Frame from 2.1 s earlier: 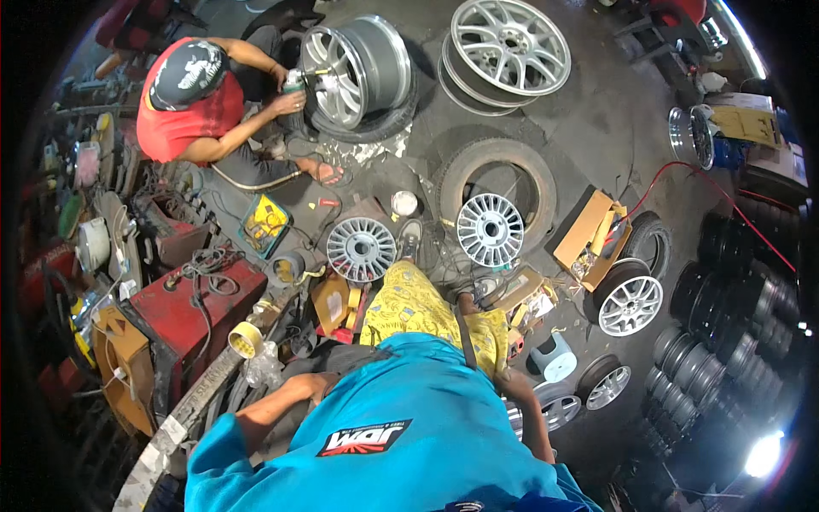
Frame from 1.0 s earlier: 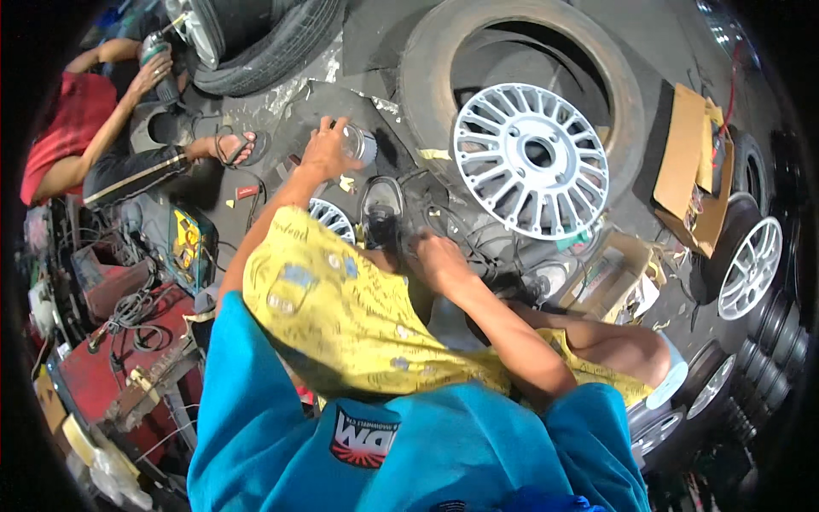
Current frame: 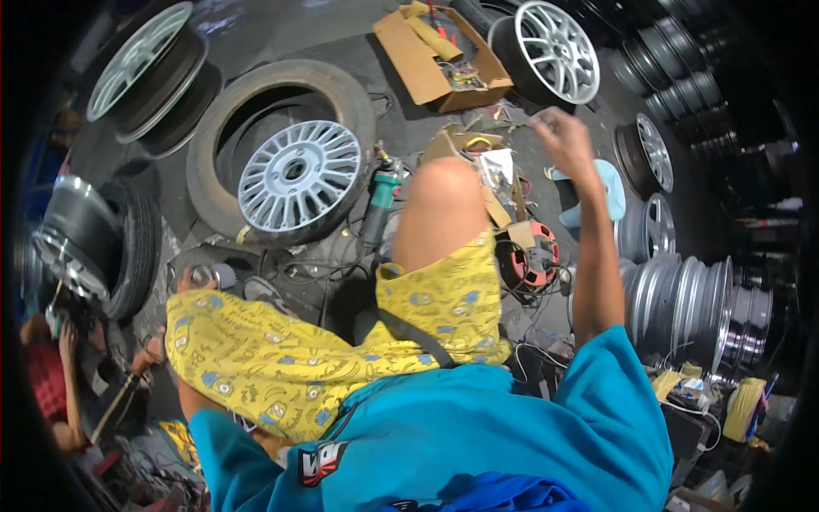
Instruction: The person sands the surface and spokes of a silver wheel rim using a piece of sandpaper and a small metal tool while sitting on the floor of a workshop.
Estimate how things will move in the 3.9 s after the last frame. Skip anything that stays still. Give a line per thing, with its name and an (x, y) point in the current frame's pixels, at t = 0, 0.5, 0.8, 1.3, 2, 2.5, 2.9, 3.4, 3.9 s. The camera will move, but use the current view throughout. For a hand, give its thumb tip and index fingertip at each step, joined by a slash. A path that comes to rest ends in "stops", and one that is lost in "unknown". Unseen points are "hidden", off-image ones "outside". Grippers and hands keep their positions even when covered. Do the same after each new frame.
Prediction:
left hand: (212, 291)/(195, 270) (183, 310)/(162, 310) (169, 332)/(155, 332) (187, 335)/(177, 334) (191, 345)/(188, 346) (190, 348)/(192, 350) (184, 356)/(191, 358) (107, 350)/(137, 361) (140, 343)/(152, 338)
right hand: (531, 120)/(536, 121) (484, 208)/(491, 210) (513, 196)/(518, 195) (515, 234)/(526, 229) (514, 227)/(525, 229) (520, 223)/(522, 225) (504, 196)/(508, 189) (483, 182)/(485, 176) (452, 171)/(463, 165)

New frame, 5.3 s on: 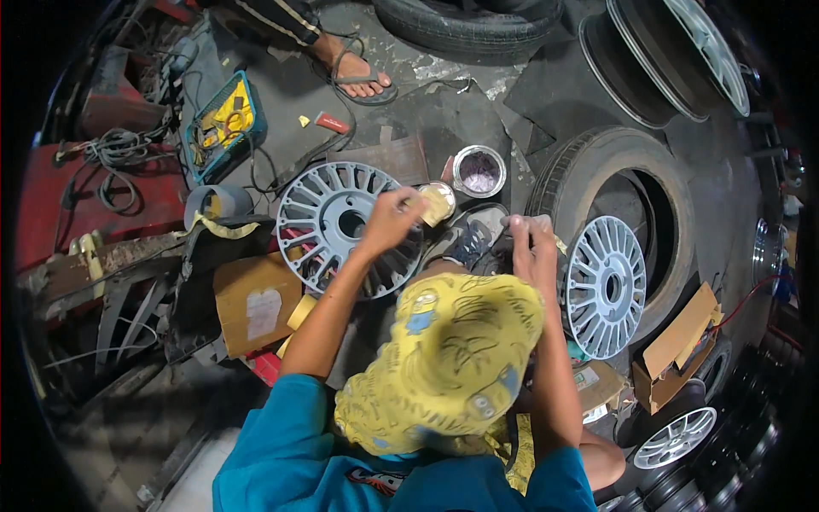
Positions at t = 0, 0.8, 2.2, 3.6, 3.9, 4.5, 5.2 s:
piece of yellow sandpaper: (433, 206) (450, 227) (450, 176) (413, 180) (421, 183) (440, 172) (441, 179)
small metal spatula tool: hidden (484, 173) (506, 207) (489, 167) (485, 172) (508, 198) (476, 214)
left hand: (427, 203)/(423, 203) (445, 228)/(442, 217) (440, 169)/(444, 173) (404, 175)/(408, 177) (412, 178)/(416, 180) (430, 170)/(435, 170) (432, 176)/(436, 176)
right hand: (516, 220)/(511, 224) (487, 182)/(488, 169) (519, 223)/(518, 210) (483, 170)/(487, 163) (484, 170)/(488, 166) (521, 204)/(515, 196) (486, 234)/(486, 221)

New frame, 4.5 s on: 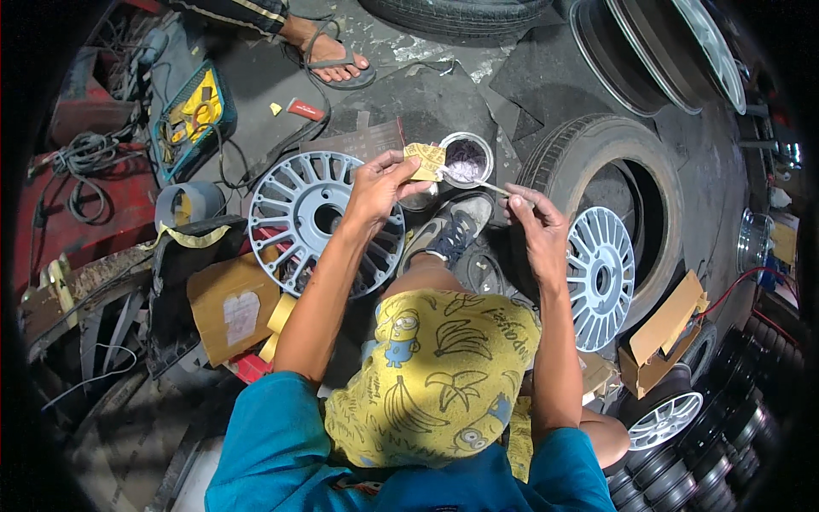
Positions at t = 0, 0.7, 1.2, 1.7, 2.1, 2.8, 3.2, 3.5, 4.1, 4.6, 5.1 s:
round can lid: hidden hidden hidden (427, 194) (415, 201) (479, 169) stops
piece of yellow sandpaper: (425, 161) (426, 170) (459, 203) (491, 227) (496, 224) (535, 239) (526, 255) (557, 294) (630, 411) (617, 414) (610, 414)
small metal spatula tool: (499, 191) (463, 206) (506, 206) (536, 234) (542, 231) (573, 259) (556, 280) (584, 316) (661, 400) (648, 395) (648, 387)
red hardener tube: (307, 110) (307, 110) (307, 110) (307, 110) (307, 110) hidden hidden hidden (726, 442) (710, 411) (703, 424)
left hand: (414, 160)/(419, 159) (416, 167)/(421, 167) (447, 189)/(452, 189) (422, 211)/(430, 150) (408, 224)/(417, 171) (338, 100)/(335, 89) (295, 107)/(280, 114) (308, 62)/(303, 49) (720, 364)/(735, 375) (687, 348)/(708, 359) (679, 372)/(698, 392)
right hand: (513, 198)/(506, 188) (474, 228)/(474, 213) (482, 202)/(479, 204) (513, 229)/(511, 232) (520, 227)/(515, 230) (553, 245)/(547, 248) (546, 268)/(543, 267) (572, 308)/(568, 307) (656, 408)/(653, 404) (644, 408)/(639, 400) (641, 403)/(625, 394)

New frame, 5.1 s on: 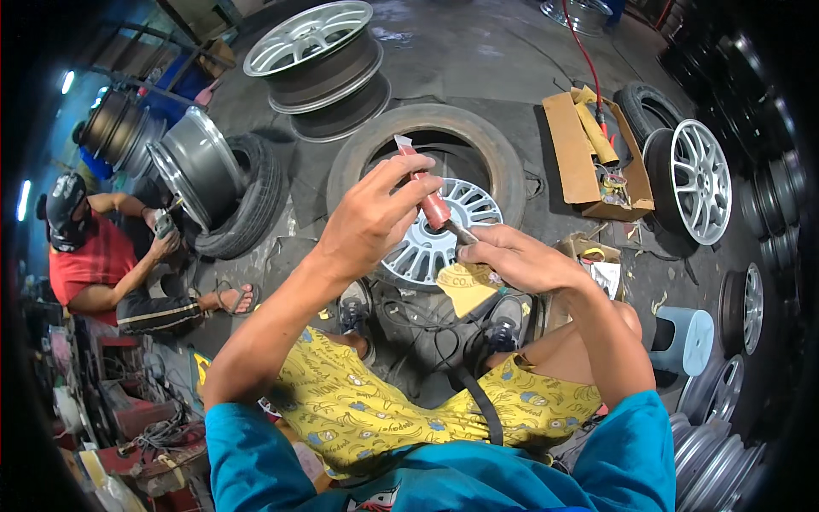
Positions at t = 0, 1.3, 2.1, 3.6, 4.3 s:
piece of yellow sandpaper: (467, 288) (452, 290) (468, 188) (349, 166) (386, 202)
small metal spatula tool: (462, 234) (439, 237) (534, 160) (526, 177) (459, 236)
red hardener tube: (425, 189) (316, 267) hidden (289, 287) (289, 287)
left hand: (410, 208)/(436, 183) (329, 291)/(304, 263) (451, 193)/(452, 185) (329, 171)/(334, 159) (366, 198)/(376, 199)
right hand: (464, 250)/(469, 260) (443, 258)/(446, 270) (495, 178)/(490, 184) (528, 197)/(528, 180) (465, 245)/(450, 229)

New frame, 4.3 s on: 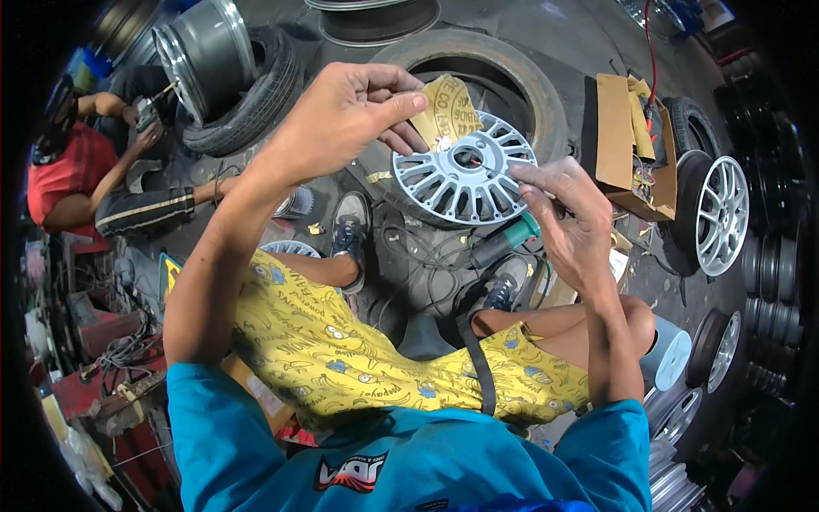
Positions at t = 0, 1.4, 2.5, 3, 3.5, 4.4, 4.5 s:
piece of yellow sandpaper: (445, 111) (298, 122) (369, 196) hidden hidden (436, 256) (427, 229)
small metal spatula tool: (522, 179) hidden (512, 224) (539, 208) (539, 203) (543, 200) (552, 190)
left hand: (424, 99)/(429, 105) (279, 118)/(276, 118) (364, 196)/(362, 185) (418, 257)/(423, 251) (431, 285)/(439, 275) (425, 251)/(431, 239) (426, 227)/(420, 214)
right hand: (525, 191)/(516, 168) (585, 212)/(584, 202) (505, 228)/(520, 227) (522, 206)/(522, 216) (527, 203)/(532, 210) (529, 194)/(540, 194) (541, 188)/(553, 188)

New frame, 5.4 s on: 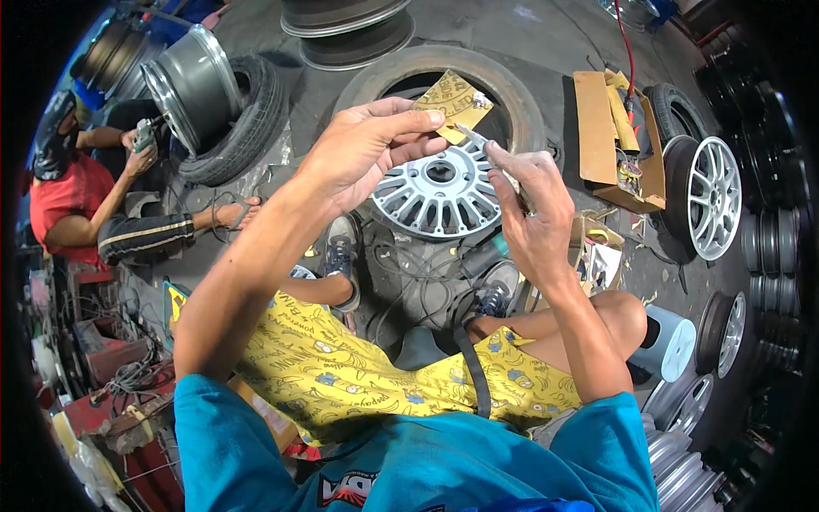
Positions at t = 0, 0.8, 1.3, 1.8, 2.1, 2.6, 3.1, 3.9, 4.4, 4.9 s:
piece of yellow sandpaper: (453, 105) (449, 117) (448, 118) (431, 108) (418, 97) (318, 58) (378, 78) (450, 104) (458, 104) (467, 109)
small metal spatula tool: (493, 154) (498, 181) (499, 181) (515, 169) (514, 169) (569, 124) (536, 155) (506, 164) (517, 164) (478, 157)
left hand: (433, 116)/(435, 116) (430, 121)/(426, 116) (428, 122)/(425, 118) (414, 115)/(411, 112) (401, 100)/(399, 98) (295, 64)/(303, 63) (367, 85)/(368, 86) (427, 109)/(428, 101) (434, 108)/(435, 101) (439, 110)/(439, 100)
right hand: (495, 178)/(491, 147) (492, 181)/(482, 154) (490, 182)/(480, 156) (506, 173)/(500, 150) (516, 175)/(507, 155) (580, 133)/(571, 120) (538, 164)/(536, 143) (497, 173)/(490, 145) (500, 168)/(492, 144) (498, 167)/(484, 156)

